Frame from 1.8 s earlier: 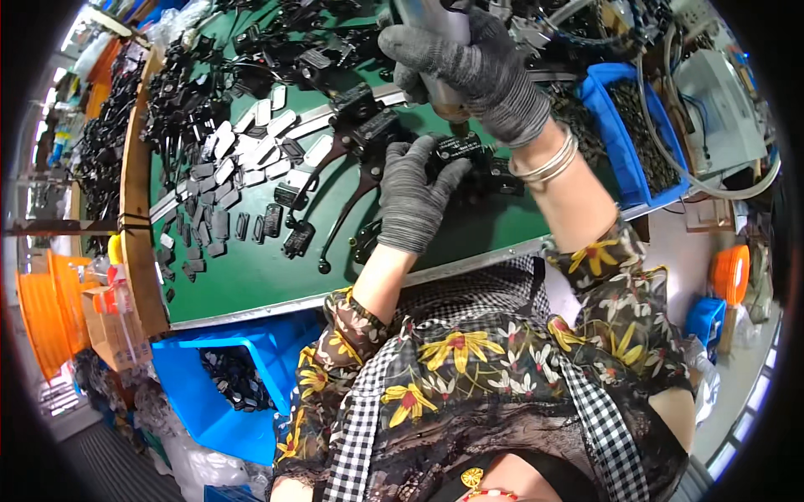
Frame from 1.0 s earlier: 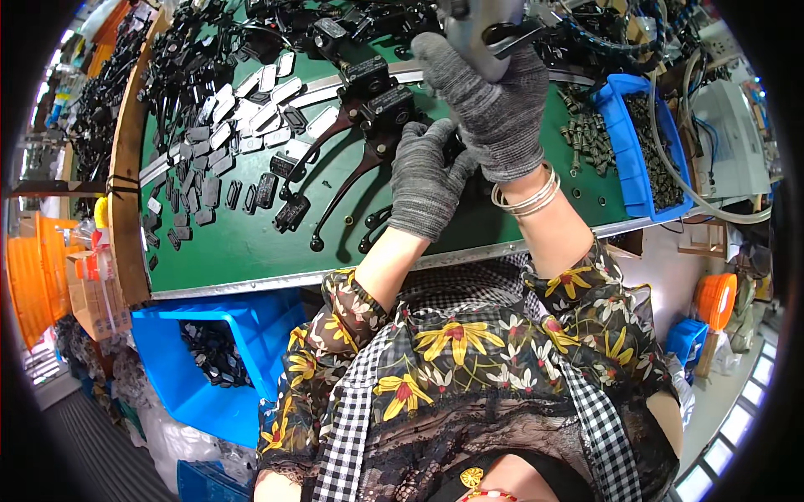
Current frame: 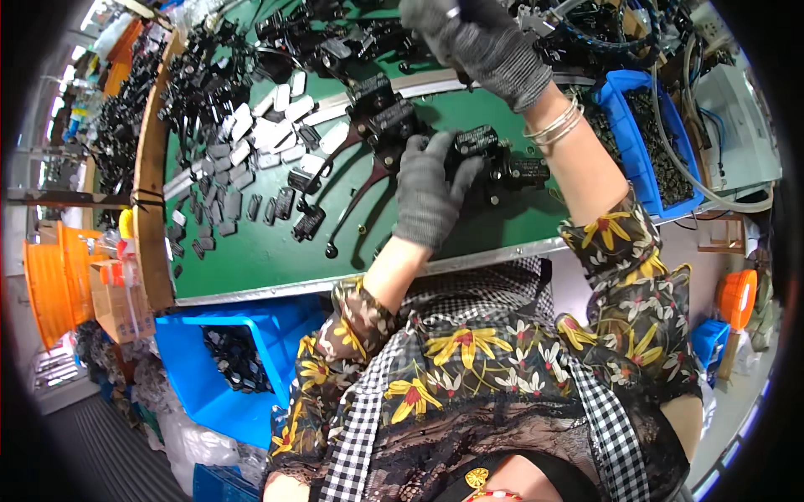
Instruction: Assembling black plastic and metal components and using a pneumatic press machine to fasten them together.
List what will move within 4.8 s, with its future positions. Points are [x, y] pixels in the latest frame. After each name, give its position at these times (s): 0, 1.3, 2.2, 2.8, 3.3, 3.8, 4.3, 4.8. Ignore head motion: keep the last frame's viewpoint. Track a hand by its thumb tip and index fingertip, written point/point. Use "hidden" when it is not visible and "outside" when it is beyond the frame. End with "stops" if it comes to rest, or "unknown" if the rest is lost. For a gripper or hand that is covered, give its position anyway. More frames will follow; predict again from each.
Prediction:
silver pneumatic screwdriver: [448, 11] outside stops
bunch of black brake lever assemblies: [392, 131] [444, 191] [325, 244] [226, 273] [241, 279] [444, 174] [478, 199] [464, 212]
black brake lever assembly with lid: [518, 172] [504, 189] [453, 180] [303, 129] [235, 50] hidden hidden hidden
left hand: [471, 168]/[448, 131] [404, 245]/[398, 196] [351, 279]/[343, 271] [286, 283]/[282, 289] [293, 299]/[288, 289] [390, 225]/[382, 191] [403, 182]/[443, 180] [409, 205]/[432, 198]
right hand: [435, 16]/outside [485, 218]/[504, 171] [474, 188]/[463, 158] [309, 130]/[333, 107] [237, 47]/[246, 38] [467, 181]/[441, 131] [627, 178]/[629, 172] [659, 132]/[654, 122]

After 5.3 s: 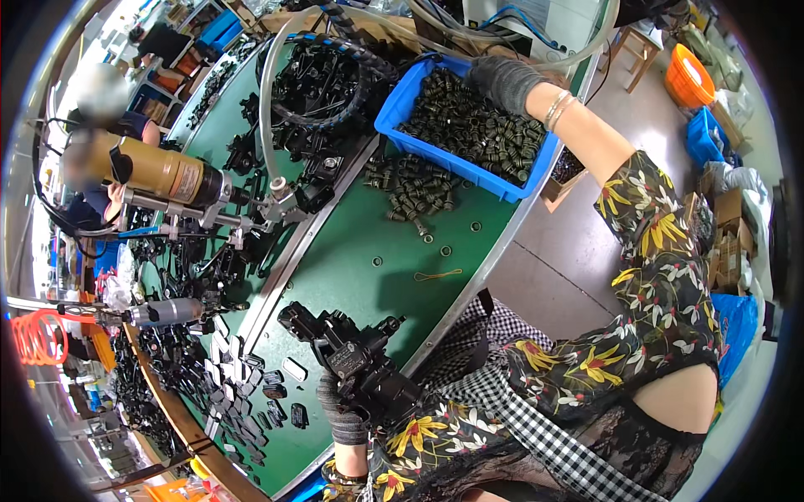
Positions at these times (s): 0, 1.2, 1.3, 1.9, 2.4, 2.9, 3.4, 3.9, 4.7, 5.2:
bunch of black brake lever assemblies: [356, 360] [340, 351] [328, 355] [341, 342] [339, 341] [338, 342] [342, 330] [358, 335] [386, 351] [403, 370]
brass banjo bolt: hidden hidden [371, 228] [350, 300] [357, 293] [356, 284] [384, 279] [406, 277] [467, 320] hidden
brass banjo bolt: hidden hidden hidden hidden hidden hidden hidden hidden [356, 251] [342, 318]
left hand: [334, 370]/[345, 349] [310, 361]/[334, 325] [315, 370]/[322, 334] [354, 355]/[346, 327] [330, 359]/[327, 332] [299, 361]/[316, 337] [311, 344]/[328, 323] [345, 349]/[346, 328] [384, 367]/[357, 342] [396, 389]/[379, 352]
right hand: [479, 82]/[469, 77] [445, 105]/[434, 90] [387, 232]/[361, 210] [360, 306]/[347, 284] [353, 288]/[361, 272] [365, 281]/[360, 274] [386, 271]/[406, 266] [513, 135]/[507, 125] [370, 251]/[349, 235] [359, 309]/[335, 306]

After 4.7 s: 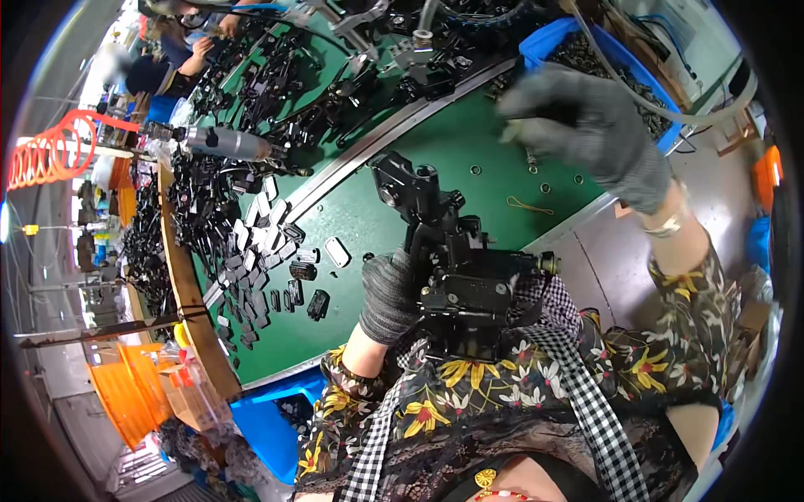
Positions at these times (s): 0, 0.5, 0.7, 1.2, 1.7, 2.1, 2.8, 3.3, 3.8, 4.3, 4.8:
bunch of black brake lever assemblies: [455, 264] [465, 290] [467, 292] [470, 286] [458, 278] [451, 262] [427, 266] [420, 243] [401, 226] [394, 225] [389, 224]
brass banjo bolt: [549, 264] hidden hidden hidden hidden [527, 276] [503, 267] [499, 205] [460, 163] [446, 166] [443, 160]
brass banjo bolt: [511, 131] [475, 189] [486, 194] [475, 189] [469, 186] [440, 158] [410, 167] [373, 145] [338, 155] [324, 154] [308, 149]
brass banjo bolt: hidden hidden hidden hidden hidden hidden hidden [500, 162] [441, 209] stops
left hand: [445, 279]/[429, 241] [448, 308]/[450, 261] [449, 312]/[452, 262] [443, 304]/[445, 263] [437, 294]/[426, 271] [441, 290]/[430, 246] [420, 280]/[414, 254] [385, 238]/[409, 226] [369, 248]/[389, 228] [354, 242]/[378, 223] [367, 245]/[366, 218]
right hand: [527, 136]/[510, 112] [495, 188]/[475, 172] [504, 193]/[487, 177] [485, 173]/[504, 157] [515, 171]/[520, 183] [614, 49]/[611, 46] [589, 26]/[587, 19] [509, 172]/[504, 144] [451, 217]/[444, 191] [449, 216]/[441, 191] [429, 207]/[449, 189]

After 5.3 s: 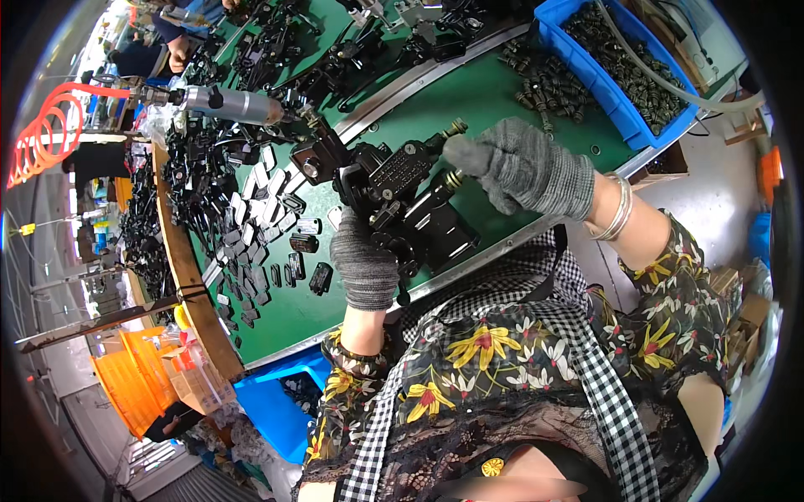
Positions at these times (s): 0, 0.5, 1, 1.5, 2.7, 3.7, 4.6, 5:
bunch of black brake lever assemblies: [396, 192] [389, 201] [238, 240] hidden hidden hidden hidden hidden
black brake lever assembly: hidden hidden hidden hidden [315, 101] [434, 168] [414, 197] [414, 197]
black brake lever assembly: hidden hidden hidden hidden hidden hidden [420, 109] [443, 155]
left hand: [376, 228]/[366, 195] [381, 228]/[360, 200] [259, 248]/[244, 234] [208, 120]/[203, 130] [331, 82]/[325, 76] [348, 99]/[338, 91] [380, 118]/[374, 103] [349, 79]/[343, 65]
right hand: [476, 199]/[457, 189] [441, 182]/[463, 168] [512, 178]/[524, 192] [494, 212]/[512, 214] [512, 193]/[527, 197] [469, 192]/[451, 144] [409, 82]/[401, 91] [466, 112]/[478, 92]

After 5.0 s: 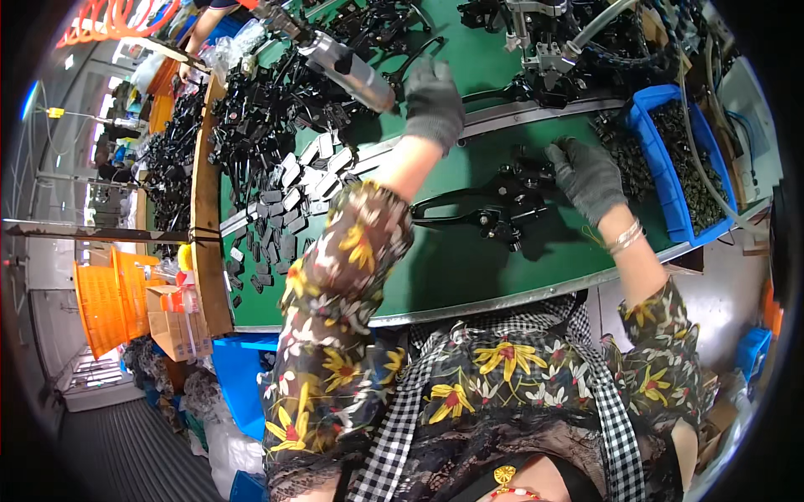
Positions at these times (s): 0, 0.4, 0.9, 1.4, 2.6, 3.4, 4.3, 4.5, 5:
black brake lever assembly: [496, 225] [496, 225] [496, 225] [496, 225] [523, 236] [544, 233] [536, 217] stops
black brake lever assembly: hidden hidden [473, 142] [508, 138] stops
black reservoir lid with white inside: [406, 228] [406, 228] [406, 228] [406, 228] [406, 228] [406, 228] [392, 251] [399, 249] [392, 238]
left hand: [450, 85]/[448, 69] [402, 62]/[392, 60] [453, 117]/[455, 128] [451, 169]/[455, 153] [486, 250]/[491, 220] [488, 252]/[505, 232] [357, 248]/[340, 237] [321, 249]/[306, 245] [329, 239]/[321, 234]
right hand: [549, 157]/[561, 143] [507, 217]/[515, 156] [497, 142]/[500, 105] [536, 126]/[538, 130] [568, 197]/[573, 176] [549, 244]/[559, 204] [414, 236]/[404, 217] [420, 237]/[415, 217] [420, 224]/[410, 207]

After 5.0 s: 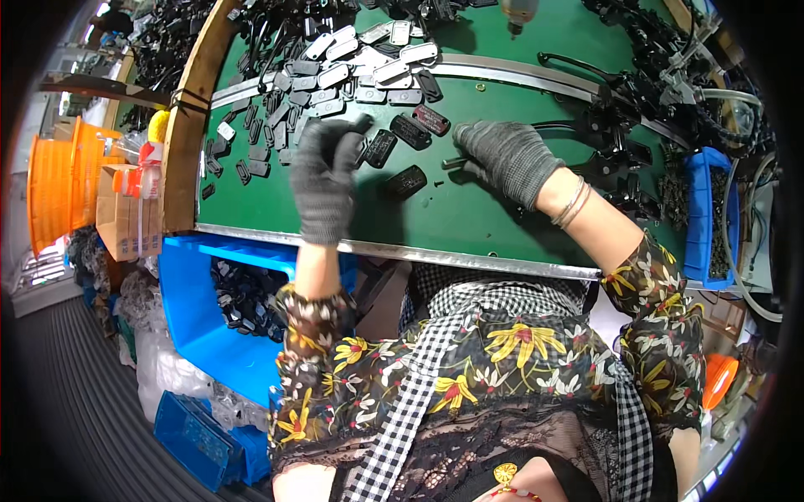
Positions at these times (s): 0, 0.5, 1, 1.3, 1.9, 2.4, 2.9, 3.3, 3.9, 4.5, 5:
black reservoir lid with white inside: [457, 163] [549, 152] [639, 166] [663, 176] [657, 129] [630, 108] hidden hidden hidden hidden hidden
black rubber gasket: [352, 127] [506, 158] hidden hidden hidden hidden hidden hidden hidden hidden hidden
black reservoir lid with white inside: [431, 120] [431, 120] [431, 120] [431, 120] [431, 120] [431, 120] [431, 120] [429, 123] [470, 118] [481, 128] [493, 131]
left hand: [359, 141]/[352, 131] [506, 153]/[505, 131] [578, 169]/[566, 151] [598, 169]/[594, 147] [605, 133]/[600, 107] [597, 126]/[594, 94] [526, 122]/[519, 105] [380, 114]/[370, 97] [398, 116]/[396, 102] [394, 117]/[391, 100] [388, 119]/[388, 95]
right hand: [471, 160]/[467, 138] [548, 139]/[533, 137] [602, 177]/[605, 158] [618, 205]/[639, 178] [625, 148]/[627, 119] [620, 104]/[626, 105] [540, 90]/[546, 78] [441, 128]/[443, 110] [482, 104]/[477, 98] [490, 112]/[485, 109] [502, 117]/[497, 113]

